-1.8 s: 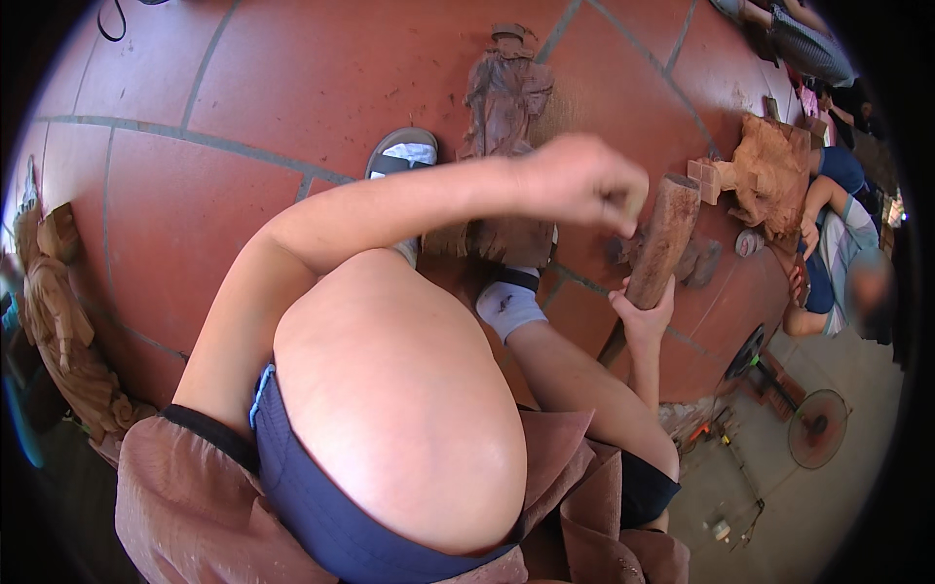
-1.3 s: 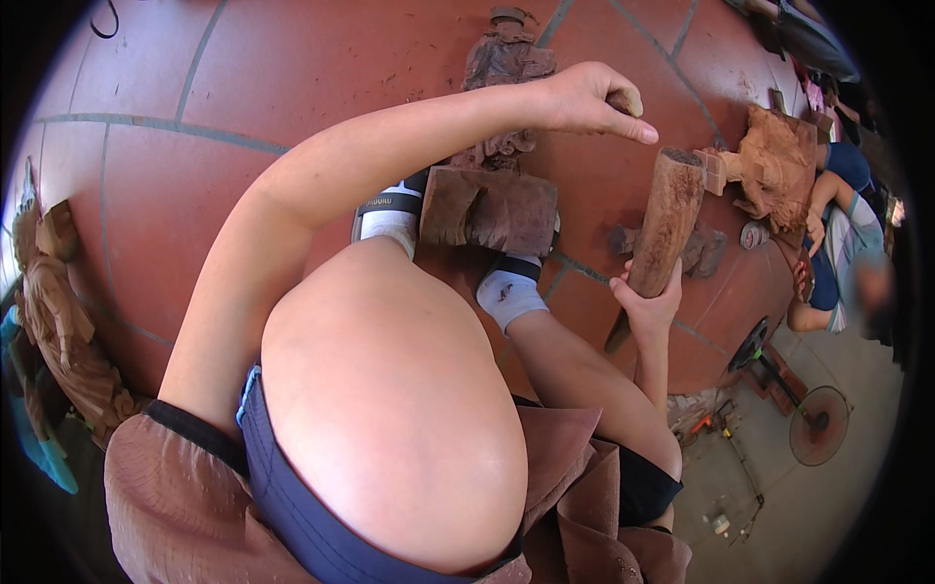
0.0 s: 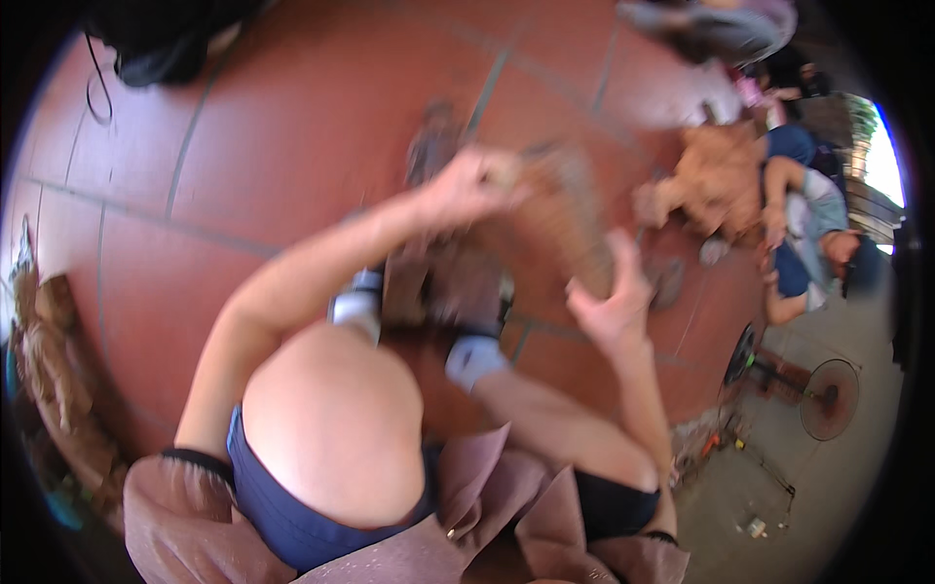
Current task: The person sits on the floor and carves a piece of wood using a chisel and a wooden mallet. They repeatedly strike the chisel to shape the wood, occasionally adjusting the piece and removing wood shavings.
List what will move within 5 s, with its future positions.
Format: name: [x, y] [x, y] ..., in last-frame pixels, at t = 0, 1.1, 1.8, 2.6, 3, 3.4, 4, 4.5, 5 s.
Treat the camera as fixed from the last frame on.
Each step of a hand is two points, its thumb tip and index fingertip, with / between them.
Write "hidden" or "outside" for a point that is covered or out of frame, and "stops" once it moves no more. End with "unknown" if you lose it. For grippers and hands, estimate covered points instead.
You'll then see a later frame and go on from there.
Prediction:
wood-handled chisel: [485, 175] [399, 167] [428, 173] [479, 203] [478, 189] [450, 174] [420, 182] [435, 186] [372, 164]
long wooden mallet: [581, 241] [554, 237] [563, 239] [576, 234] [595, 234] [579, 238] [579, 244] [561, 220] [557, 239]
left hand: [520, 197]/[516, 185] [426, 183]/[416, 171] [441, 188]/[440, 161] [480, 228]/[497, 195] [485, 207]/[496, 169] [463, 198]/[465, 164] [438, 198]/[430, 172] [460, 209]/[469, 177] [377, 166]/[372, 148]
right hand: [577, 281]/[604, 225] [558, 278]/[577, 214] [560, 283]/[577, 217] [576, 269]/[601, 210] [587, 267]/[608, 208] [591, 271]/[602, 210] [573, 285]/[598, 220] [582, 262]/[587, 191] [571, 275]/[576, 214]

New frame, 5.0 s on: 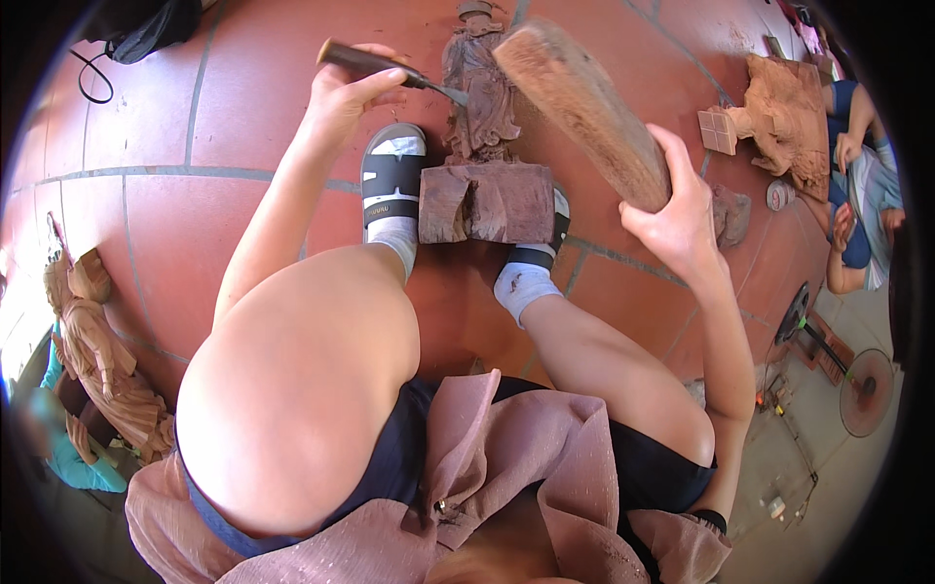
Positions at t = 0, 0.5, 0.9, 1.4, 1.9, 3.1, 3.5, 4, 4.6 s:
wood-handled chisel: [394, 73] [417, 89] [401, 82] [425, 78] [433, 77] [454, 62] [449, 60] [454, 61] [439, 56]
long wooden mallet: [619, 153] [602, 163] [604, 157] [600, 148] [593, 146] [591, 21] [578, 20] outside [602, 26]
left hand: [399, 75]/[393, 57] [416, 88]/[406, 69] [399, 74]/[388, 62] [425, 73]/[413, 59] [440, 76]/[422, 59] [473, 75]/[453, 50] [461, 65]/[437, 43] [462, 57]/[447, 36] [456, 54]/[429, 36]
right hand: [635, 198]/[641, 126] [613, 213]/[618, 137] [614, 211]/[618, 134] [609, 207]/[614, 122] [606, 204]/[610, 119] [609, 51]/outside [590, 56]/outside [579, 20]/outside [596, 50]/outside

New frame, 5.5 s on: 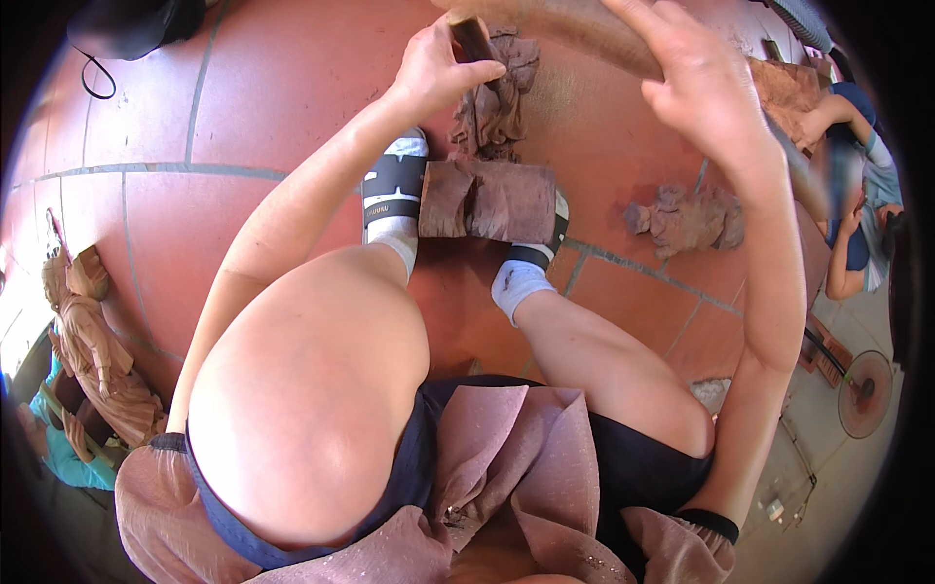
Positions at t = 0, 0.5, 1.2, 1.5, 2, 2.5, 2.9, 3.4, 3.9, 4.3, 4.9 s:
wood-handled chisel: [479, 61] [478, 73] [453, 71] [457, 72] [452, 72] [459, 74] [467, 64] [487, 98] [493, 98] hidden hidden
long wooden mallet: [636, 47] [631, 67] [633, 100] [645, 75] [633, 38] [627, 50] [649, 161] [641, 159] [654, 128] [670, 133] [678, 144]
left hand: [498, 69]/[479, 45] [491, 80]/[476, 54] [469, 76]/[450, 54] [470, 76]/[455, 53] [460, 67]/[448, 51] [469, 73]/[456, 53] [471, 73]/[471, 49] [479, 111]/[486, 97] [486, 112]/[494, 99] [485, 98]/[511, 82] [505, 96]/[530, 74]
right hand: [665, 73]/outside [639, 90]/outside [642, 138]/[629, 29] [634, 108]/outside [591, 21]/outside [616, 54]/outside [640, 187]/[652, 135] [648, 196]/[659, 135] [648, 161]/[666, 87] [661, 133]/[634, 57] [665, 160]/[655, 73]

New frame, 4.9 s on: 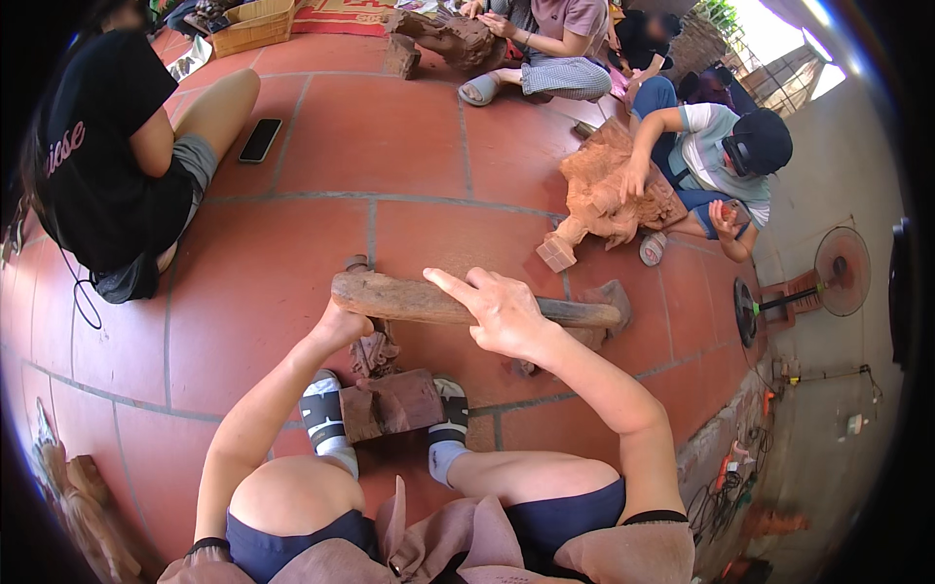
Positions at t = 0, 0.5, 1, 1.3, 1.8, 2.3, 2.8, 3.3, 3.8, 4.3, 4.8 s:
wood-handled chisel: hidden hidden [365, 314] [362, 310] [362, 314] [361, 289] [360, 260] [393, 283] [422, 296] stops
long wooden mallet: [475, 304] [463, 302] [457, 305] [462, 302] [460, 307] [471, 313] [481, 354] [491, 383] [485, 385] [527, 336] [518, 354]
left hand: [367, 328]/[376, 305] [372, 320]/[380, 302] [380, 324]/[385, 306] [382, 320]/[389, 305] [377, 321]/[384, 309] [385, 314]/[392, 297] [373, 277]/[370, 247] [397, 286]/[389, 267] [433, 294]/[441, 268] [440, 309]/[454, 290] [438, 306]/[438, 289]
right hand: [478, 318]/[431, 271] [472, 323]/[425, 267] [477, 329]/[425, 272] [476, 328]/[420, 271] [475, 335]/[429, 270] [478, 334]/[431, 275] [465, 378]/[469, 342] [476, 399]/[479, 371] [472, 403]/[476, 369] [500, 351]/[513, 323] [502, 371]/[515, 325]

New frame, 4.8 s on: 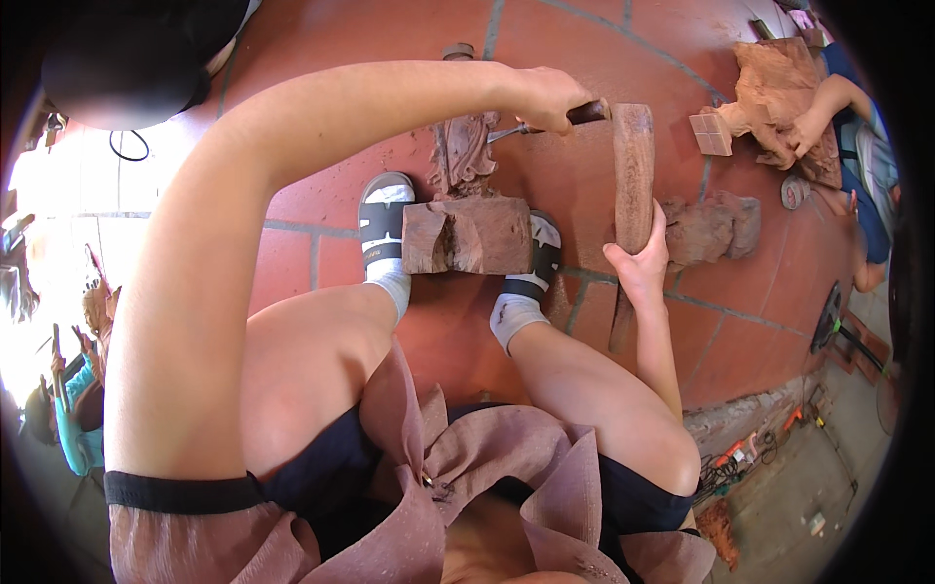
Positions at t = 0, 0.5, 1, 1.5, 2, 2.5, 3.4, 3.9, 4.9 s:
wood-handled chisel: [552, 121] [557, 115] [562, 121] [541, 106] [530, 154] [489, 217] [502, 429] [481, 384] [585, 93]
long wooden mallet: [633, 226] [639, 222] [658, 220] [622, 224] [591, 239] [574, 241] [575, 250] stops
left hand: [564, 135]/[568, 113] [570, 129]/[578, 101] [554, 141]/[569, 112] [548, 131]/[556, 97] [539, 185]/[543, 153] [490, 243]/[503, 213] unknown
right hand: [613, 243]/[647, 196] [611, 242]/[644, 198] [614, 228]/[658, 188] [601, 242]/[638, 186] [575, 257]/[608, 223] [573, 261]/[597, 229] [410, 407]/[433, 386] [426, 389]/[453, 361] [501, 135]/[506, 106]

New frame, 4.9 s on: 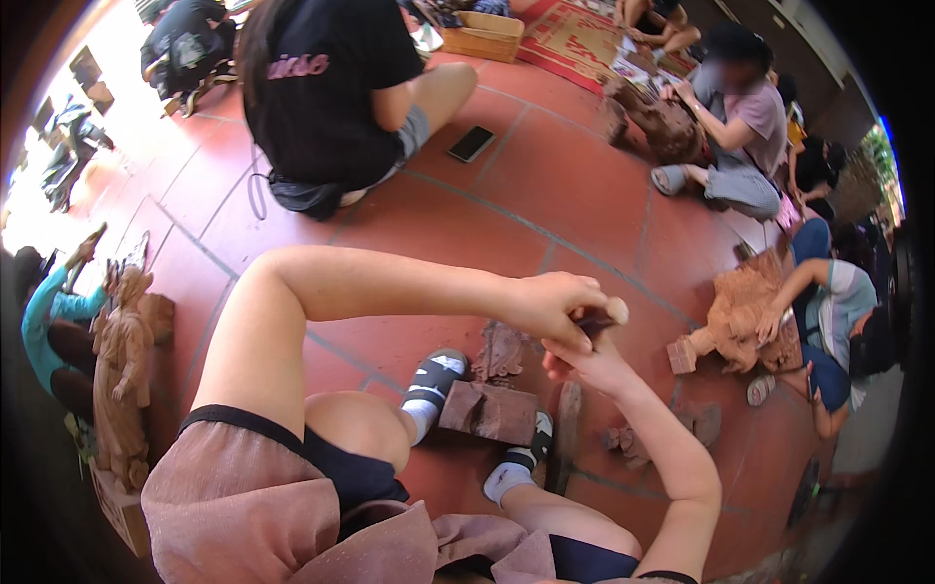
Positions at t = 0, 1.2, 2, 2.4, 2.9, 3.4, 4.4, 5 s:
wood-handled chisel: [590, 323] [486, 296] [532, 308] [517, 294] [529, 303] [516, 305] [531, 307] [532, 306]
long wooden mallet: [564, 435] [568, 425] [624, 344] [619, 312] [623, 317] [614, 345] [617, 348] [618, 332]
left hand: [577, 344]/[599, 320] [491, 290]/[486, 282] [536, 320]/[534, 302] [528, 313]/[523, 294] [535, 318]/[530, 299] [527, 316]/[521, 298] [542, 324]/[536, 306] [538, 320]/[531, 300]
right hand: [544, 340]/[548, 326] [552, 436]/[560, 428] [601, 359]/[616, 319] [607, 325]/[613, 266] [624, 337]/[619, 280] [612, 365]/[616, 304] [617, 368]/[616, 308] [619, 354]/[633, 294]

